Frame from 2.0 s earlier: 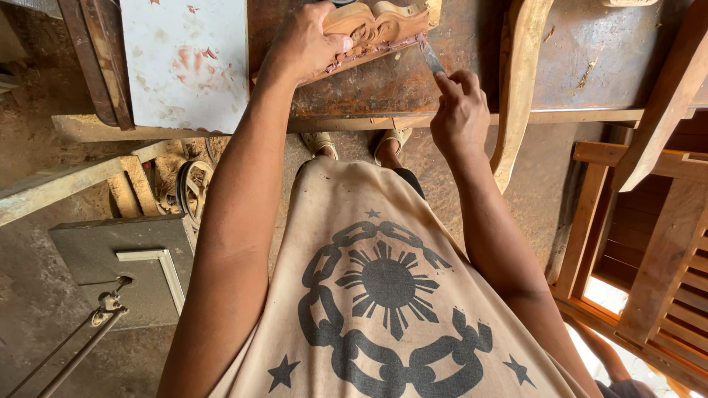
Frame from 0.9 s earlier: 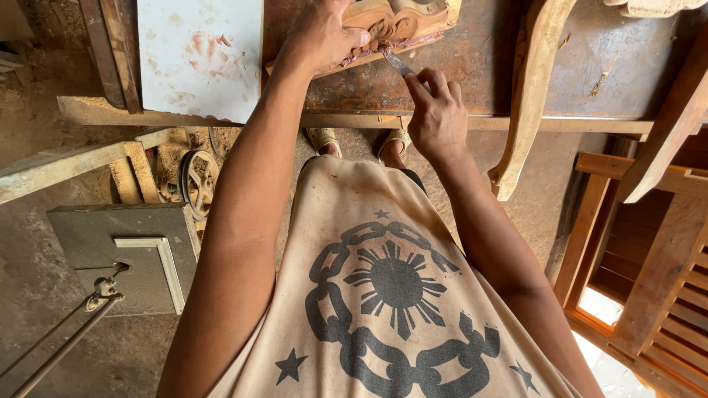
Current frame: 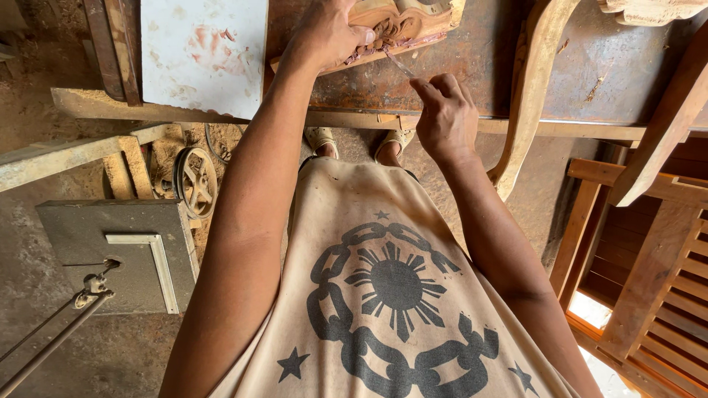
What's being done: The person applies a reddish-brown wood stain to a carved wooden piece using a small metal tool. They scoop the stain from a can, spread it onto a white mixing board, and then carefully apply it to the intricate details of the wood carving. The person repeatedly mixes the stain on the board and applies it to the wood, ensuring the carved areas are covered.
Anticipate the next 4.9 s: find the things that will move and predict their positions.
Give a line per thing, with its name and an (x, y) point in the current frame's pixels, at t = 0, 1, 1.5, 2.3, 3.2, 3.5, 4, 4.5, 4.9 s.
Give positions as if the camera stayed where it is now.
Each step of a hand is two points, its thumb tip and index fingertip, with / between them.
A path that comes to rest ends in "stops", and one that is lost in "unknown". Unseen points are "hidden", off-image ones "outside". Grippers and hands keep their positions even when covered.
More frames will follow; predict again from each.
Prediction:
carved wooden piece: (378, 30) (376, 29) (371, 24) (375, 24) (376, 27) (380, 25) (377, 19) stops
small knife with black handle: (408, 73) (412, 69) (415, 67) (379, 94) (319, 95) (310, 98) (318, 90) (327, 80) (340, 79)
left hand: (373, 37)/outside (370, 35)/outside (366, 30)/outside (366, 28)/(349, 9) (367, 22)/(351, 16) (367, 18)/(353, 15) (367, 10)/outside (374, 18)/outside (375, 16)/outside
right hand: (434, 94)/(413, 80) (443, 84)/(418, 69) (441, 87)/(418, 74) (392, 120)/(385, 104) (328, 130)/(324, 105) (317, 132)/(311, 109) (339, 120)/(323, 99) (347, 95)/(334, 84) (357, 93)/(346, 82)

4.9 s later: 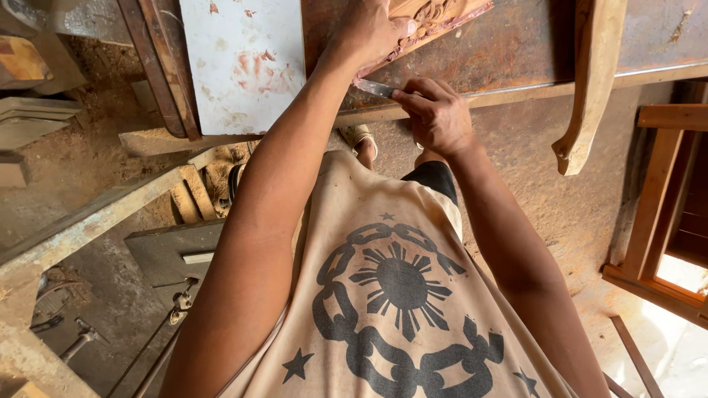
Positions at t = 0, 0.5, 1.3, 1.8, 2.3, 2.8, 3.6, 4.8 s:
small knife with black handle: (387, 92) (395, 86) (368, 103) (375, 93) (358, 104) (364, 97) (392, 89) (394, 91)
left hand: (411, 22)/outside (413, 20)/(400, 8) (410, 21)/(392, 8) (412, 24)/(394, 11) (406, 19)/(391, 9) (403, 19)/(392, 1) (402, 23)/outside (399, 25)/outside
right hand: (405, 103)/(394, 93) (412, 110)/(398, 90) (398, 124)/(375, 108) (391, 119)/(383, 103) (374, 133)/(364, 109) (380, 123)/(370, 108) (408, 110)/(395, 97) (411, 129)/(402, 105)

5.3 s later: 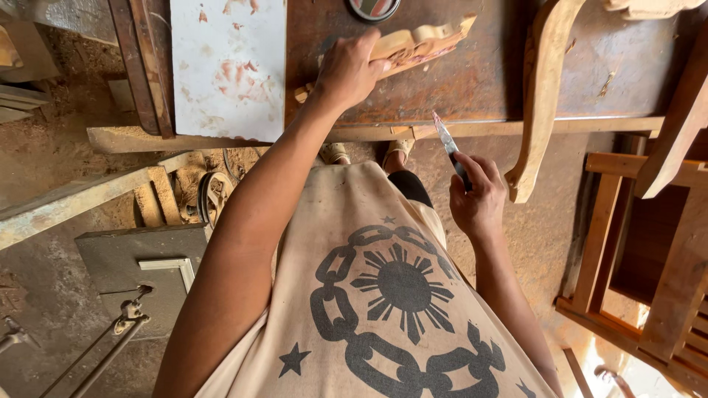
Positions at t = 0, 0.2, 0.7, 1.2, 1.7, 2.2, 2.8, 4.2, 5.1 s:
carved wooden piece: (393, 51) (403, 56) (404, 61) (388, 79) (371, 73) (355, 70) (388, 45) (386, 58) (430, 75)
small knife with black handle: (451, 148) (482, 136) (555, 72) (488, 19) (278, 25) (262, 34) (270, 49) stops
plain wooden strip: hidden hidden hidden hidden hidden hidden hidden (426, 51) (463, 74)
left hand: (389, 63)/(376, 54) (394, 68)/(381, 58) (391, 76)/(379, 65) (368, 104)/(355, 89) (348, 104)/(344, 80) (354, 93)/(348, 56) (379, 69)/(370, 57) (367, 75)/(377, 69) (419, 88)/(428, 88)
right hand: (460, 175)/(459, 154) (492, 166)/(493, 144) (550, 104)/(554, 74) (496, 43)/(493, 29) (296, 24)/(288, 19) (281, 21)/(266, 24) (430, 114)/(431, 104) (403, 75)/(415, 66) (450, 88)/(445, 86)

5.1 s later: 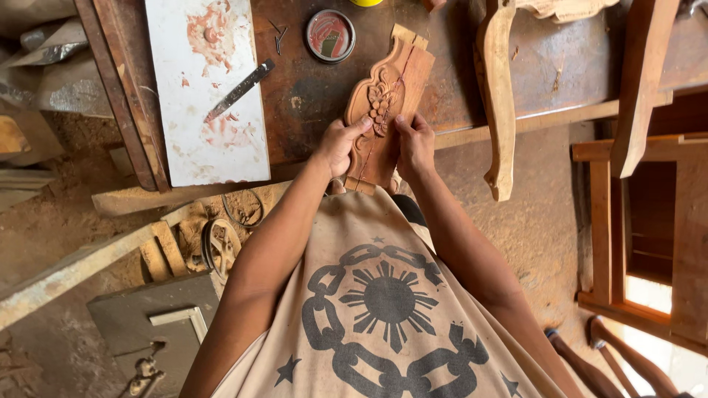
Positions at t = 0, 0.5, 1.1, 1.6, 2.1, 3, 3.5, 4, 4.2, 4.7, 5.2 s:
carved wooden piece: (376, 105) (390, 101) (424, 108) (467, 122) stops
small knife with black handle: (240, 91) (240, 91) (240, 91) (240, 91) (217, 101) (322, 194) (381, 206) (374, 218) (363, 212) (348, 199) (331, 169)
white mixing board: (208, 77) (208, 77) (208, 77) (208, 77) (208, 77) (183, 116) (157, 187) (215, 196) (266, 139) (331, 112) (338, 114)
plain wooden strip: (405, 99) (424, 95) (452, 93) (490, 127) stops
left hand: (368, 118)/(378, 116) (350, 120)/(340, 112) (395, 126)/(383, 113) (285, 212)/(275, 194) (176, 222)/(180, 214) (239, 187)/(247, 193) (191, 253)/(185, 237) (181, 252)/(190, 223) (226, 189)/(230, 187) (268, 160)/(243, 90) (269, 165)/(231, 84)
right hand: (398, 113)/(394, 112) (387, 109)/(395, 89) (440, 112)/(440, 100) (338, 126)/(330, 108) (239, 97)/(237, 99) (332, 217)/(332, 210) (388, 230)/(389, 220) (383, 238)/(381, 229) (366, 232)/(366, 227) (352, 212)/(348, 206) (334, 190)/(338, 169)

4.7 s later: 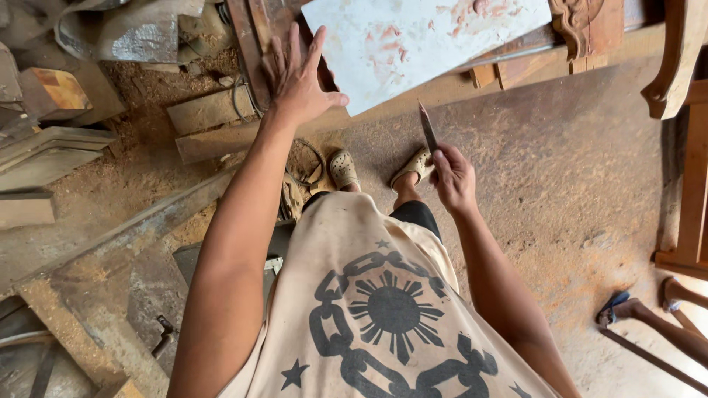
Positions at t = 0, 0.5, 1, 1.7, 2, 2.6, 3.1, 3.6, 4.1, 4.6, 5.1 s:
small knife with black handle: (431, 138) (406, 110) (405, 96) (415, 136) (434, 96) (436, 91) (442, 94) (385, 123) (395, 123) (466, 105) (420, 114)
left hand: (346, 102)/(321, 25) (348, 107)/(309, 19) (344, 110)/(307, 19) (350, 113)/(315, 22) (351, 114)/(317, 23) (350, 115)/(314, 26) (349, 115)/(312, 29) (350, 111)/(315, 25) (353, 114)/(318, 28) (353, 113)/(319, 26) (350, 116)/(314, 32)
right hand: (437, 151)/(431, 146) (413, 131)/(419, 107) (418, 107)/(415, 98) (425, 153)/(422, 135) (446, 119)/(452, 99) (446, 117)/(453, 92) (453, 108)/(444, 101) (399, 140)/(401, 118) (407, 134)/(400, 133) (476, 125)/(472, 110) (436, 138)/(431, 124)

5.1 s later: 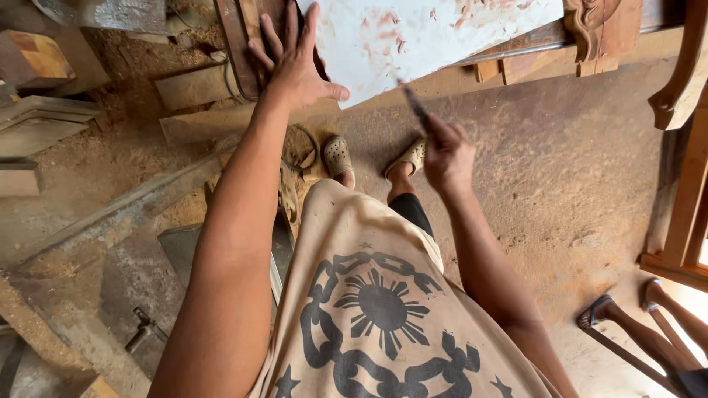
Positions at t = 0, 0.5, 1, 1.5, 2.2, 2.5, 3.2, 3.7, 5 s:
small knife with black handle: (417, 108) (422, 89) (418, 67) (401, 73) (398, 83) (385, 91) (400, 81) (436, 94) (436, 96)
right hand: (433, 135)/(429, 119) (431, 107)/(424, 99) (433, 90)/(426, 77) (418, 88)/(414, 75) (416, 103)/(415, 90) (406, 100)/(402, 88) (418, 96)/(414, 82) (447, 116)/(447, 95) (440, 115)/(440, 100)

